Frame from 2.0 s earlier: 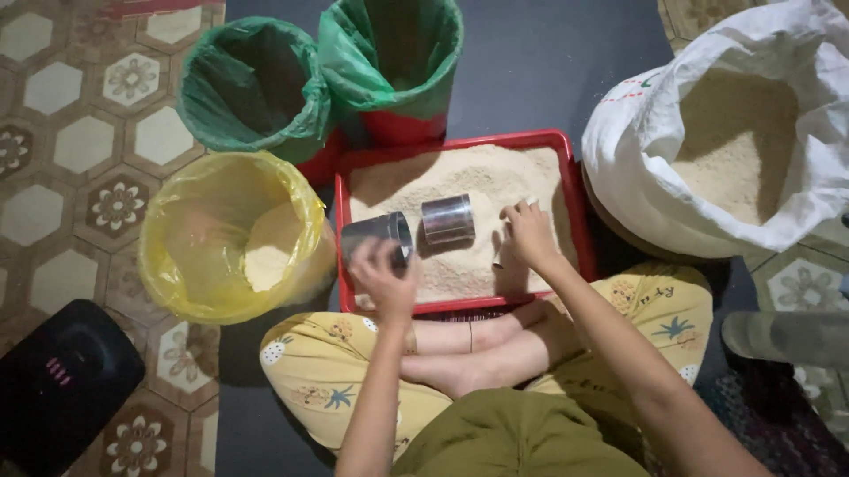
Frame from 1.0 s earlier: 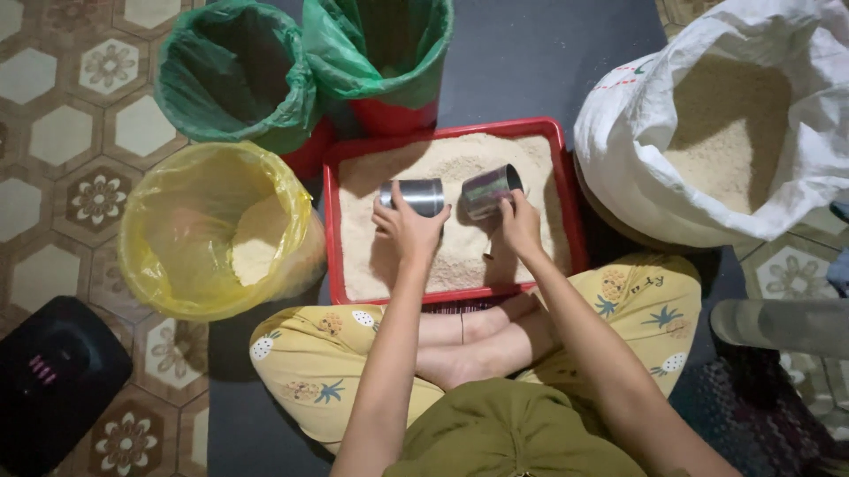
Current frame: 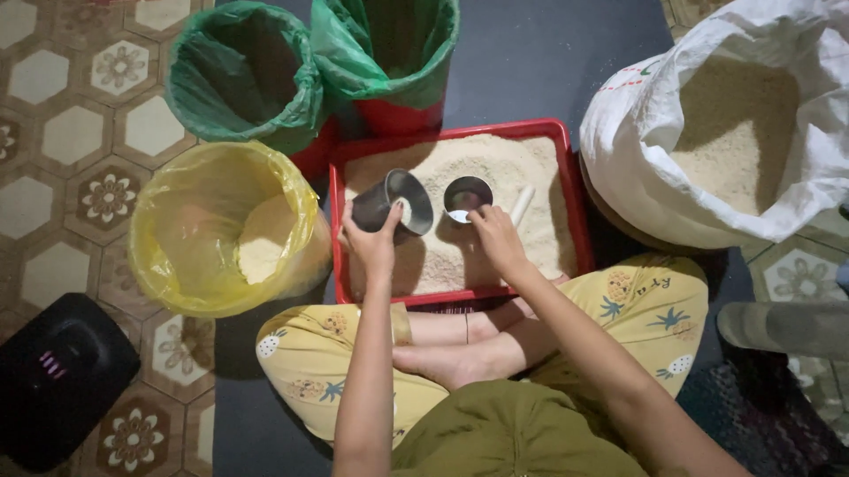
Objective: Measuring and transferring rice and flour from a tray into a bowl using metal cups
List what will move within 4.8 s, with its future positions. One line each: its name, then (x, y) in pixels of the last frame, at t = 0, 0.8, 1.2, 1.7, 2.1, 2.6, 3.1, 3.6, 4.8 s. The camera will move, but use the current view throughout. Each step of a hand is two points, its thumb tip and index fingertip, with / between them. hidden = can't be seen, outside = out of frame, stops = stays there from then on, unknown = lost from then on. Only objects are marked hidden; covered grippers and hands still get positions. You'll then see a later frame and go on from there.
large dark metal cup: (393, 205) (423, 150) (386, 207) (388, 225) (379, 227) stops
small shiny metal cup: (467, 201) (465, 202) (465, 202) (465, 202) (470, 199) (366, 239) (155, 336) (185, 276) (460, 237)
white leveling tube: (517, 212) (514, 214) (491, 176) (473, 216) (508, 221) stops
left hand: (405, 205)/(353, 199) (459, 185)/(411, 122) (408, 207)/(353, 195) (402, 214)/(381, 195) (493, 226)/(458, 173) (400, 252)/(335, 220) (196, 322)/(101, 304) (214, 315)/(183, 224) (474, 265)/(462, 191)
right hand: (469, 234)/(469, 218) (502, 220)/(528, 199) (493, 198)/(498, 173) (487, 215)/(476, 210) (514, 264)/(504, 230) (520, 255)/(511, 228) (523, 257)/(514, 230) (523, 258)/(514, 231) (463, 274)/(466, 221)

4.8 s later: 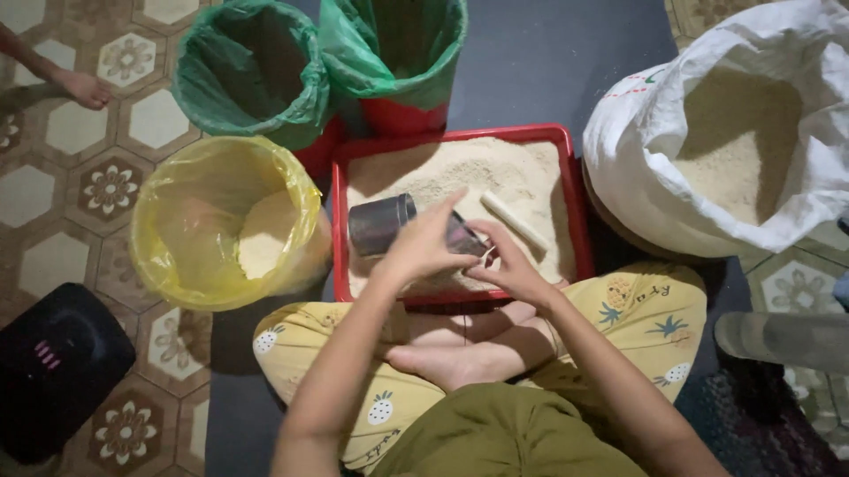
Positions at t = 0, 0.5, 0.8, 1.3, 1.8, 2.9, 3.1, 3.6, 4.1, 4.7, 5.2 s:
large dark metal cup: (381, 224) (385, 220) (406, 204) (423, 204) (388, 220) (431, 143) (428, 148) (382, 216) (389, 220) (380, 226) (380, 226)
small shiny metal cup: (462, 236) (508, 202) (490, 199) (487, 201) (472, 193) (468, 199) (468, 199) (468, 199) (468, 199) (458, 199) (185, 317)
white leveling tube: (513, 223) (513, 223) (513, 223) (513, 223) (513, 223) (514, 203) (514, 204) (476, 173) (467, 210) (496, 223) (496, 223)
left hand: (474, 265)/(465, 190) (412, 223)/(353, 200) (444, 215)/(389, 176) (439, 203)/(384, 182) (386, 221)/(333, 216) (465, 181)/(422, 114) (462, 183)/(418, 119) (411, 223)/(360, 197) (400, 203)/(376, 182) (487, 218)/(440, 175) (242, 313)/(120, 304)
right hand: (463, 274)/(468, 220) (509, 216)/(510, 221) (490, 206)/(494, 218) (496, 207)/(493, 217) (468, 216)/(473, 213) (519, 227)/(531, 213) (519, 227)/(530, 214) (492, 195)/(494, 176) (497, 200)/(481, 189) (510, 250)/(508, 226) (512, 247)/(515, 222)

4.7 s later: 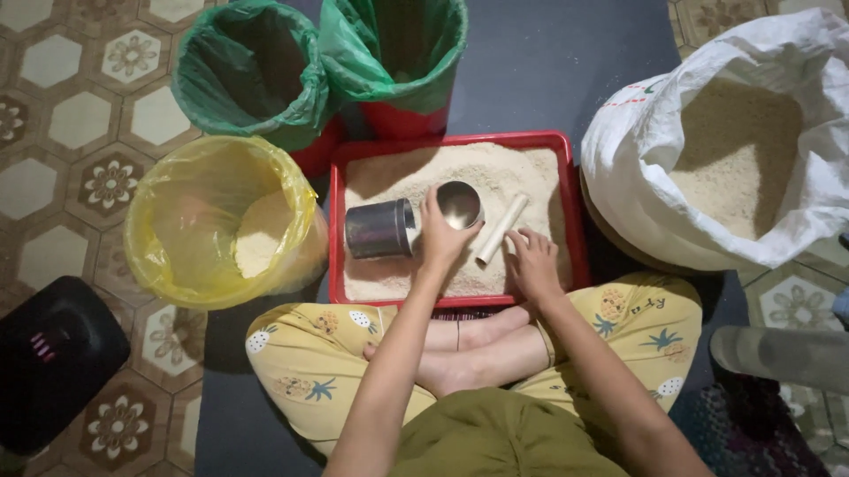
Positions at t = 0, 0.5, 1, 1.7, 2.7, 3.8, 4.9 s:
large dark metal cup: (379, 229) (379, 229) (379, 229) (379, 229) (389, 215) (390, 218) (401, 170)
small shiny metal cup: (456, 207) (182, 320) (214, 279) (210, 229) (483, 191) (466, 206) (461, 208)
left hand: (485, 226)/(439, 182) (238, 317)/(117, 306) (246, 305)/(193, 248) (250, 248)/(182, 175) (427, 225)/(370, 194) (398, 222)/(338, 212) (439, 194)/(378, 140)
right hand: (508, 258)/(506, 233) (510, 255)/(513, 230) (509, 255)/(514, 231) (511, 245)/(517, 224) (479, 204)/(487, 207) (471, 226)/(466, 226) (488, 226)/(520, 209)

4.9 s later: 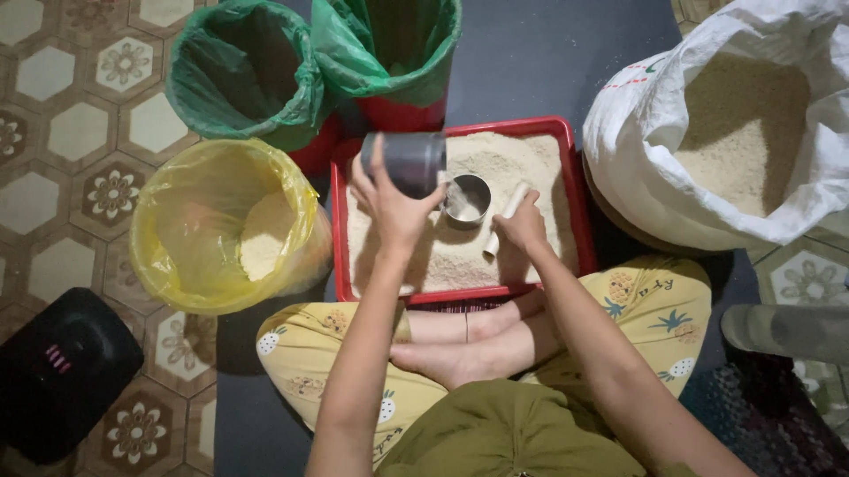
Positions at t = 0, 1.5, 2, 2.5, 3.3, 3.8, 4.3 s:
large dark metal cup: (405, 164) (394, 227) stops
small shiny metal cup: (466, 200) (461, 200) (175, 331) (212, 297) (202, 250) (412, 251) (503, 274)
left hand: (444, 187)/(380, 134) (489, 218)/(444, 178) (207, 325)/(103, 343) (238, 331)/(183, 247) (223, 286)/(172, 205) (451, 281)/(387, 214) (514, 269)/(482, 236)
right hand: (494, 217)/(526, 199) (531, 256)/(528, 234) (532, 253)/(530, 234) (531, 256)/(527, 237) (533, 257)/(530, 236) (515, 270)/(519, 242) (526, 285)/(532, 287)

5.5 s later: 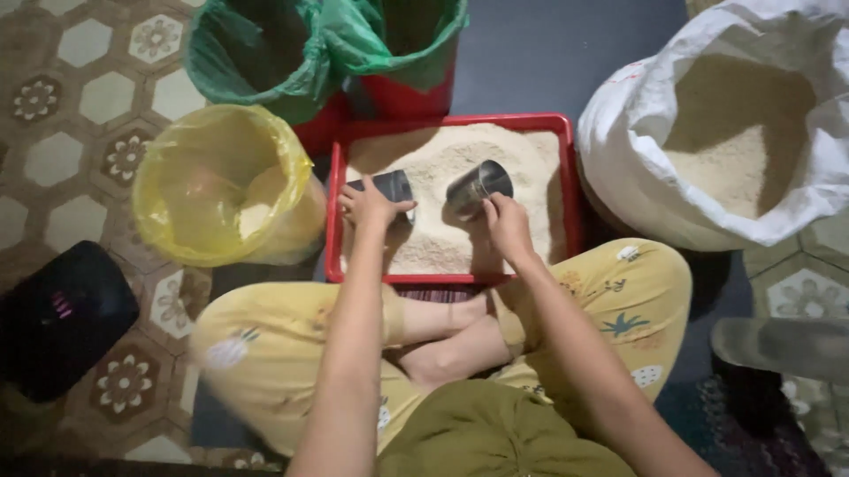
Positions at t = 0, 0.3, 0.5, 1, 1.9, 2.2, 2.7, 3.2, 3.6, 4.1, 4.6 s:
large dark metal cup: (381, 196) (383, 201) (382, 199) (381, 199) (377, 194) (388, 206) (372, 207) (358, 210) stops
small shiny metal cup: (479, 188) (498, 178) (508, 189) (505, 192) (499, 192) (489, 191) (469, 183) (452, 197) (460, 206) (461, 198) (457, 195)
left hand: (414, 205)/(368, 176) (409, 211)/(361, 175) (409, 206)/(358, 174) (405, 208)/(358, 178) (409, 208)/(360, 176) (411, 218)/(368, 181) (402, 220)/(361, 188) (439, 282)/(436, 281) (437, 282)/(435, 278) (435, 278)/(435, 276) (436, 290)/(436, 277)
right hand: (485, 202)/(485, 209) (499, 203)/(494, 200) (511, 216)/(504, 212) (512, 224)/(508, 216) (507, 223)/(500, 220) (500, 219)/(494, 215) (492, 205)/(489, 207) (486, 224)/(483, 221) (493, 235)/(490, 235) (493, 227)/(491, 227) (493, 225)/(488, 229)

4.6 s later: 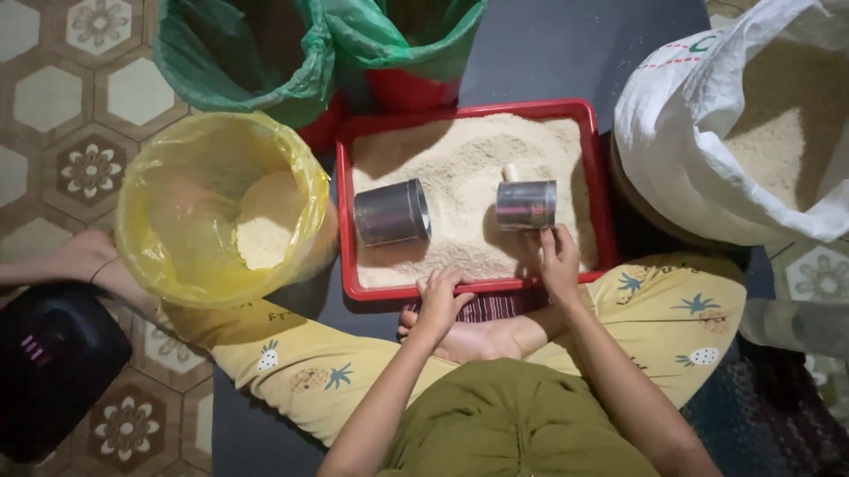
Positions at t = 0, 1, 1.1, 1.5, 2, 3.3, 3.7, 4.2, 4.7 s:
large dark metal cup: (391, 212) (391, 212) (391, 212) (391, 212) (400, 212) (428, 179) (451, 164) (390, 218) (388, 225)
small shiny metal cup: (525, 204) (520, 203) (526, 204) (524, 208) (514, 191) (478, 205) stops
white leveling tube: (517, 199) (517, 199) (517, 199) (517, 199) hidden (534, 201) (532, 199) (479, 166) (494, 231)
left hand: (473, 297)/(472, 284) (485, 304)/(493, 290) (484, 305)/(494, 291) (495, 299)/(489, 282) (441, 218)/(381, 189) (462, 219)/(413, 167) (483, 208)/(452, 153) (415, 226)/(356, 208) (417, 233)/(374, 212)
right hand: (544, 228)/(536, 232) (532, 218)/(530, 223) (540, 220)/(536, 226) (530, 229)/(534, 232) (523, 198)/(525, 209) (516, 219)/(533, 201) (526, 218)/(543, 194) (498, 191)/(492, 162) (521, 235)/(504, 218)

